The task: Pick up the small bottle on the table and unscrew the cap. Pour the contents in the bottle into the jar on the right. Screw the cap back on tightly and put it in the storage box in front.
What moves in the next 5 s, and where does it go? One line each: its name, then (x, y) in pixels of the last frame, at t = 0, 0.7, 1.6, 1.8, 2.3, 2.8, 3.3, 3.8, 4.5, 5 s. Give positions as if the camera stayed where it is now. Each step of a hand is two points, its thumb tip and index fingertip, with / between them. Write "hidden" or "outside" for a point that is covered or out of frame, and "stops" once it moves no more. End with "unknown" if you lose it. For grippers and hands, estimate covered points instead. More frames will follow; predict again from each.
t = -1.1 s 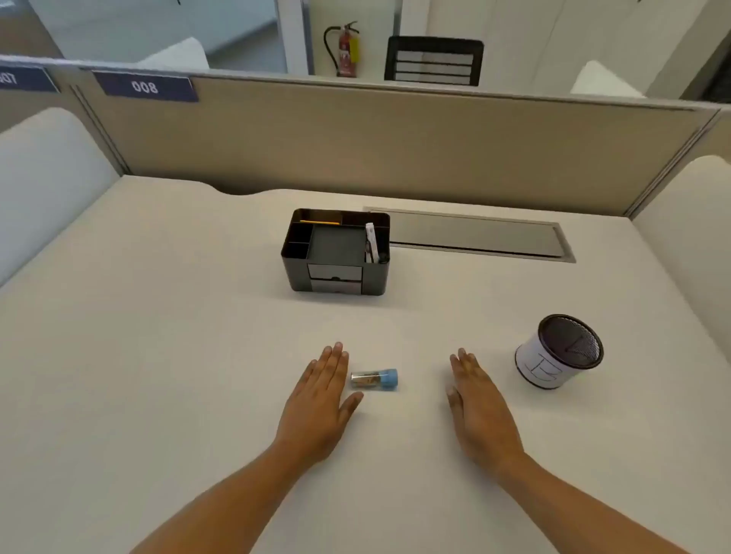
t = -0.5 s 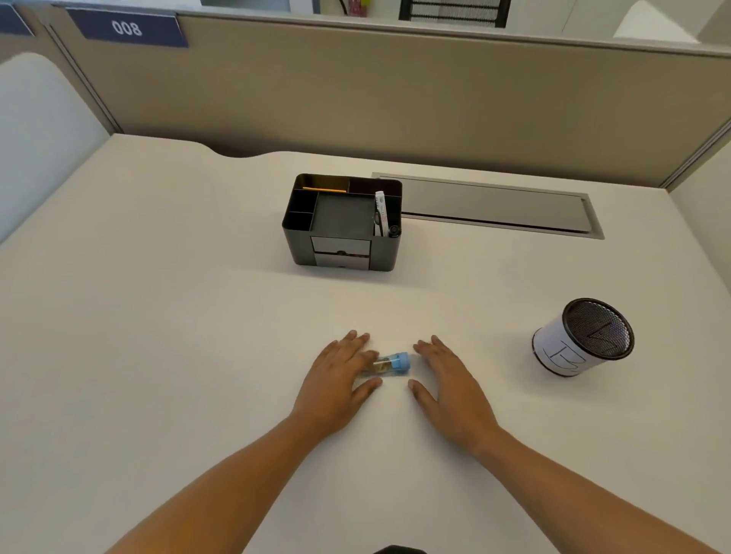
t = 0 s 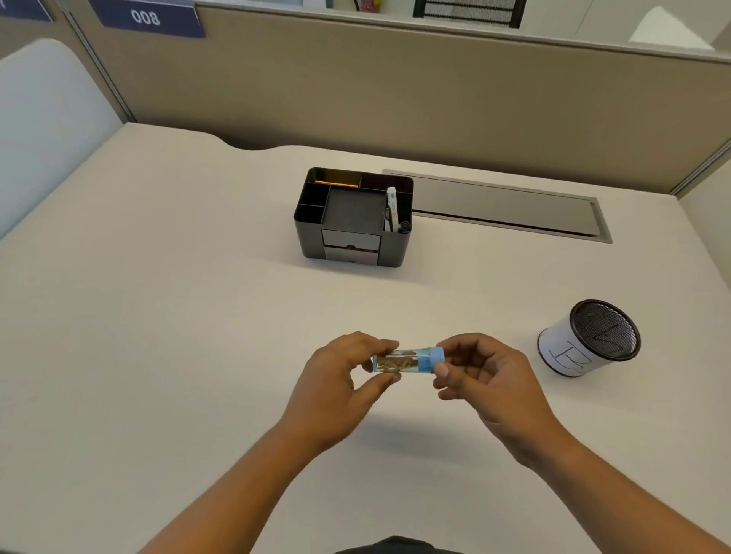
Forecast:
small clear bottle: (396, 361) hidden (470, 400) (472, 364) (504, 340) (582, 318) (580, 317) (462, 373) (415, 401) (425, 406)
blue bottle cap: (434, 360) (463, 395) (534, 378) (525, 384) (515, 418) (520, 419) (524, 419) (534, 385) (468, 409) (471, 409)
left hand: (395, 371)/(398, 343) (457, 415)/(458, 420) (496, 417)/(497, 406) (473, 381)/(479, 371) (508, 350)/(509, 332) (589, 328)/(601, 313) (588, 326)/(602, 311) (462, 382)/(467, 364) (416, 412)/(418, 388) (430, 415)/(433, 395)
right hand: (438, 366)/(433, 348) (428, 380)/(447, 381) (498, 363)/(507, 370) (515, 356)/(521, 377) (504, 393)/(512, 415) (505, 399)/(511, 416) (506, 398)/(509, 412) (510, 397)/(515, 369) (460, 420)/(461, 390) (461, 420)/(461, 390)

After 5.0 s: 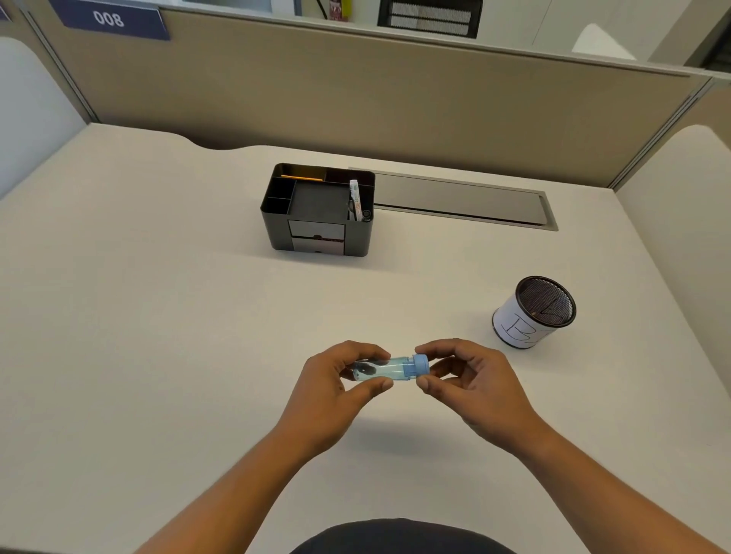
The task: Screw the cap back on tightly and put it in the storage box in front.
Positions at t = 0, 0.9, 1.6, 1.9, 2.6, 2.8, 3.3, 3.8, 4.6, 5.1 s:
small clear bottle: (383, 369) (382, 371) (381, 359) (382, 361) (383, 352) (383, 356) (381, 346) (344, 282) (318, 211) (316, 197)
blue bottle cap: (420, 364) (420, 366) (420, 355) (419, 357) (422, 350) (423, 354) (419, 345) (373, 281) (337, 211) (337, 196)
left hand: (388, 377)/(389, 358) (387, 373)/(390, 360) (389, 370)/(387, 346) (390, 372)/(388, 349) (391, 363)/(389, 338) (392, 366)/(391, 340) (391, 359)/(393, 332) (353, 289)/(354, 265) (321, 221)/(319, 196) (343, 298)/(325, 270)
right hand: (416, 380)/(414, 352) (414, 381)/(411, 352) (422, 367)/(417, 340) (416, 372)/(416, 346) (422, 348)/(412, 334) (421, 364)/(412, 342) (419, 350)/(410, 341) (421, 379)/(427, 343) (426, 374)/(426, 354) (425, 385)/(426, 360)

